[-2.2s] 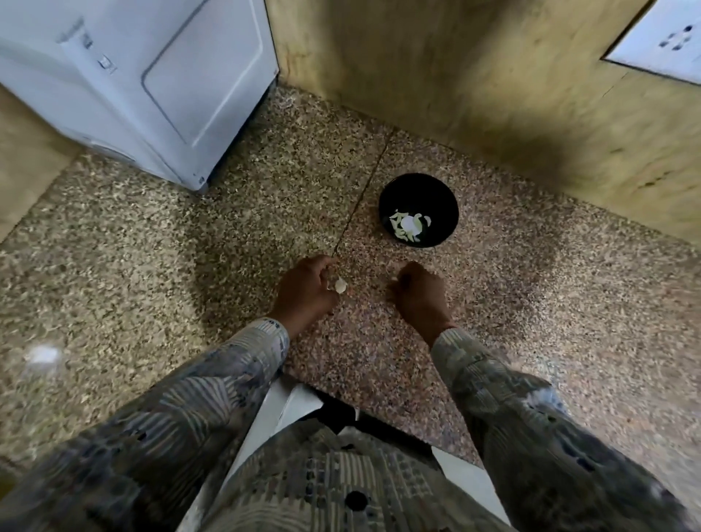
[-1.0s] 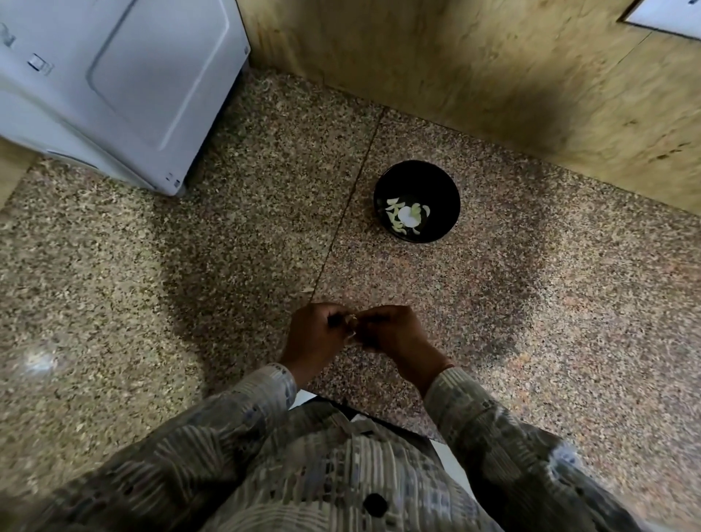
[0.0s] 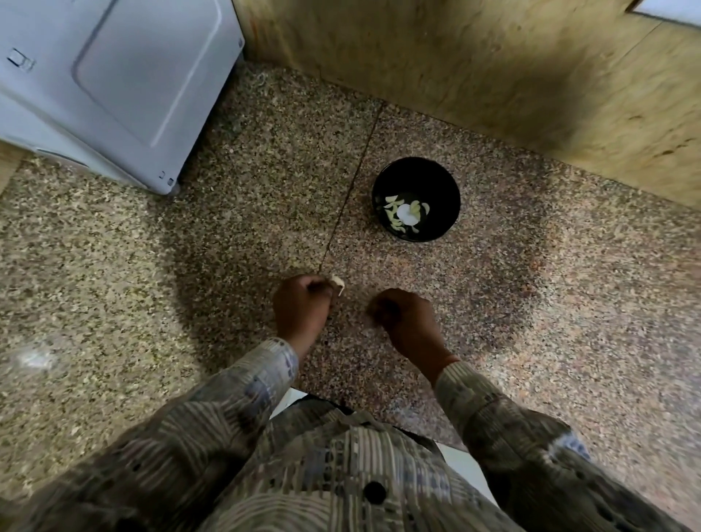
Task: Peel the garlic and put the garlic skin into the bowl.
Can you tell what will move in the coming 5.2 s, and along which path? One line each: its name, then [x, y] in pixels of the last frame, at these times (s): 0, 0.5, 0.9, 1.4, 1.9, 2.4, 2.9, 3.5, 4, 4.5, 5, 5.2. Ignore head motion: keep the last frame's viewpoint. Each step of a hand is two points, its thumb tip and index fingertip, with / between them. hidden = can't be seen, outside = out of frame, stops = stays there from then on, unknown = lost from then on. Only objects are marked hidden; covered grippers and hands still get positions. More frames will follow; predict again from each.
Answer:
small garlic clove: hidden hidden [384, 311] [384, 310] [379, 308] [387, 303] [416, 312] [469, 291] [476, 292] [492, 303] [447, 261] [437, 252]
left hand: [331, 288]/[331, 286] [374, 318]/[379, 317] [375, 314]/[379, 314] [375, 317]/[380, 313] [371, 316]/[377, 316] [389, 321]/[390, 320] [427, 336]/[440, 340] [491, 360]/[514, 353] [513, 389]/[517, 364] [569, 436]/[574, 408] [490, 339]/[509, 340] [474, 318]/[490, 321]
right hand: [375, 309]/[370, 308] [382, 319]/[389, 321] [384, 308]/[398, 315] [389, 311]/[402, 313] [384, 302]/[403, 307] [396, 313]/[400, 319] [453, 339]/[448, 337] [535, 357]/[521, 356] [577, 379]/[566, 370] [600, 420]/[544, 357] [538, 323]/[514, 313] [521, 323]/[511, 313]

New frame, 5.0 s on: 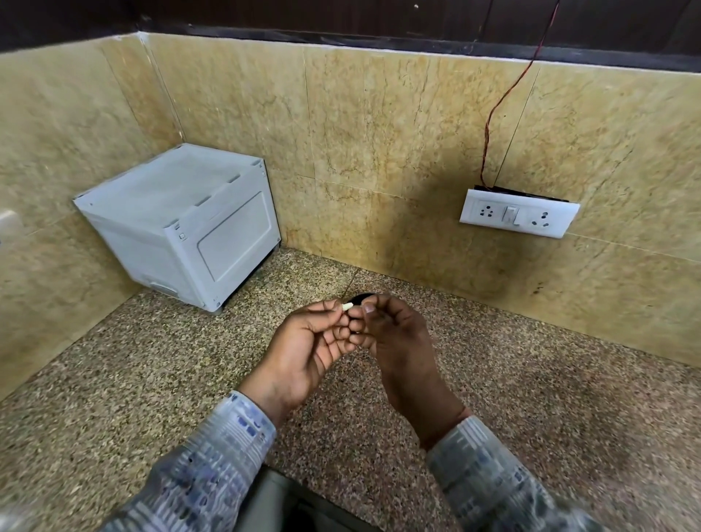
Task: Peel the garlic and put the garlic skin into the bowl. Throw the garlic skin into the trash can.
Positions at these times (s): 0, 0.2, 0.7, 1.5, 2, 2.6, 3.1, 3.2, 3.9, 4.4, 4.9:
small garlic clove: [347, 306] [345, 305] [350, 325] hidden hidden [371, 379] [371, 379] [371, 379] [371, 379] [371, 379] hidden
left hand: [345, 314]/[349, 310] [342, 310]/[346, 309] [340, 328]/[342, 326] [324, 402]/[325, 399] [328, 420]/[338, 411] [334, 404]/[328, 426] [315, 408]/[306, 430] [311, 411]/[302, 432] [297, 459]/[287, 480] [342, 506]/[355, 513] outside
right hand: [367, 311]/[360, 310] [361, 312]/[356, 307] [354, 323]/[350, 320] [366, 387]/[364, 381] [380, 376]/[382, 370] [373, 411]/[364, 402] [370, 436]/[391, 404] [369, 427]/[400, 405] [328, 426]/[332, 391] [329, 522]/[321, 481] [353, 495]/[323, 508]

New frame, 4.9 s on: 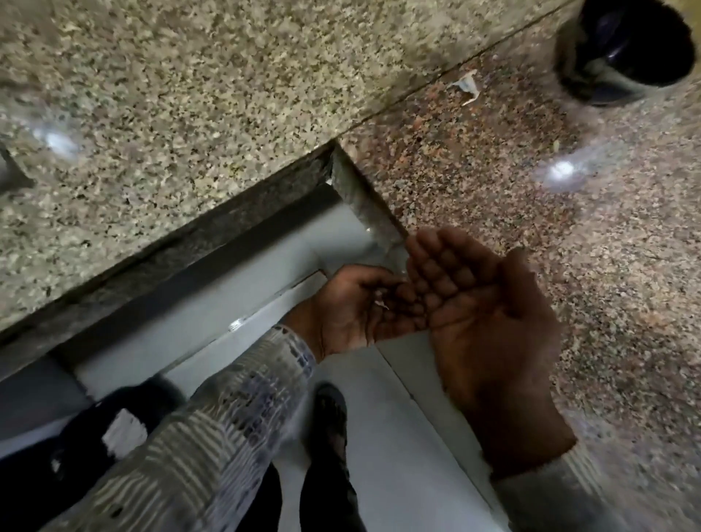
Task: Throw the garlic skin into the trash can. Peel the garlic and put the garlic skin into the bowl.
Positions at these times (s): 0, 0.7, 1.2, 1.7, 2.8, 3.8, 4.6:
bits of garlic skin: [382, 302] [90, 472] hidden hidden hidden hidden hidden
left hand: [391, 287]/[409, 307] [98, 450]/[103, 453] [37, 504]/[70, 477] [1, 495]/[26, 462] outside [572, 60]/outside [470, 75]/[496, 45]
right hand: [492, 257]/[436, 246] [136, 379]/[121, 395] [54, 498]/[51, 487] [43, 478]/[49, 483] outside [696, 151]/outside [568, 124]/[573, 138]

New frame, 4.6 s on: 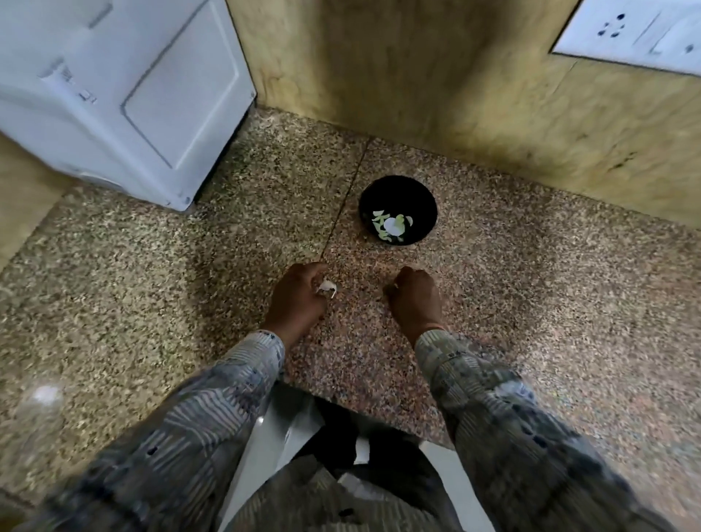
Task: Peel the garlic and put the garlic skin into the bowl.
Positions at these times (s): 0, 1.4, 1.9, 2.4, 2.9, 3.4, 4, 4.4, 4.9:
white garlic remnant with stalk: [326, 287] [413, 255] [473, 291] [479, 353] [354, 321] [326, 306] hidden hidden hidden
small garlic clove: [393, 285] hidden hidden [486, 338] [453, 326] [405, 288] [386, 250] hidden hidden
left hand: [323, 298]/[326, 267] [416, 267]/[415, 259] [460, 299]/[484, 294] [473, 361]/[482, 353] [345, 321]/[337, 343] [321, 303]/[318, 305] [381, 237]/[386, 234] [387, 239]/[393, 237] [394, 222]/[401, 223]
right hand: [393, 285]/[402, 283] [425, 264]/[421, 259] [482, 301]/[478, 293] [490, 350]/[479, 342] [461, 327]/[450, 322] [416, 291]/[400, 289] [400, 253]/[394, 255] [405, 236]/[401, 232] [417, 226]/[412, 226]

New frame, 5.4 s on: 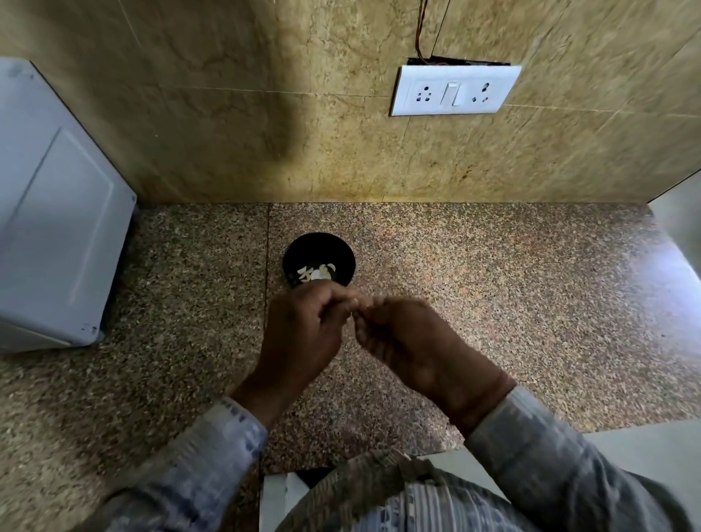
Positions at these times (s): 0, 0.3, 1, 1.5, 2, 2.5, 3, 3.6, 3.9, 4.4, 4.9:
small garlic clove: hidden hidden [360, 277] [351, 278] [355, 279] [353, 288] [353, 285] [351, 302] [354, 303] [345, 297] [354, 291]
left hand: [345, 297]/[349, 293] [355, 308]/[357, 305] [347, 277]/[351, 275] [340, 278]/[348, 274] [339, 283]/[346, 279] [328, 287]/[335, 278] [328, 292]/[335, 279] [343, 302]/[349, 298] [338, 306]/[347, 302] [329, 302]/[333, 296] [335, 310]/[343, 304]
right hand: [364, 308]/[360, 305] [372, 300]/[369, 303] [371, 280]/[367, 281] [365, 287]/[362, 281] [356, 296]/[355, 266] [359, 297]/[356, 290] [357, 292]/[348, 294] [357, 311]/[352, 309] [358, 314]/[351, 311] [355, 304]/[355, 305] [366, 302]/[360, 301]

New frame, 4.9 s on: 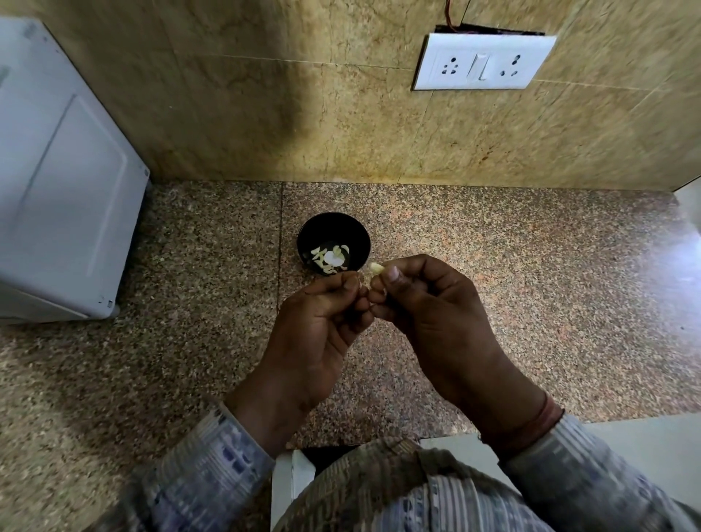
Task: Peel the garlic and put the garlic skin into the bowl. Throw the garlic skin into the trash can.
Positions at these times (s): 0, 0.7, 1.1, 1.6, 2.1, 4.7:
small garlic clove: [377, 268] [382, 279] [381, 292] [339, 310] [339, 310] hidden
bits of garlic skin: hidden hidden [349, 292] [322, 345] [363, 376] hidden
left hand: [357, 287]/[367, 280] [370, 291]/[371, 280] [352, 300]/[360, 303] [328, 355]/[333, 352] [372, 382]/[385, 380] outside
right hand: [390, 279]/[384, 278] [393, 290]/[387, 289] [388, 302]/[378, 299] [356, 315]/[354, 314] [393, 335]/[372, 356] outside

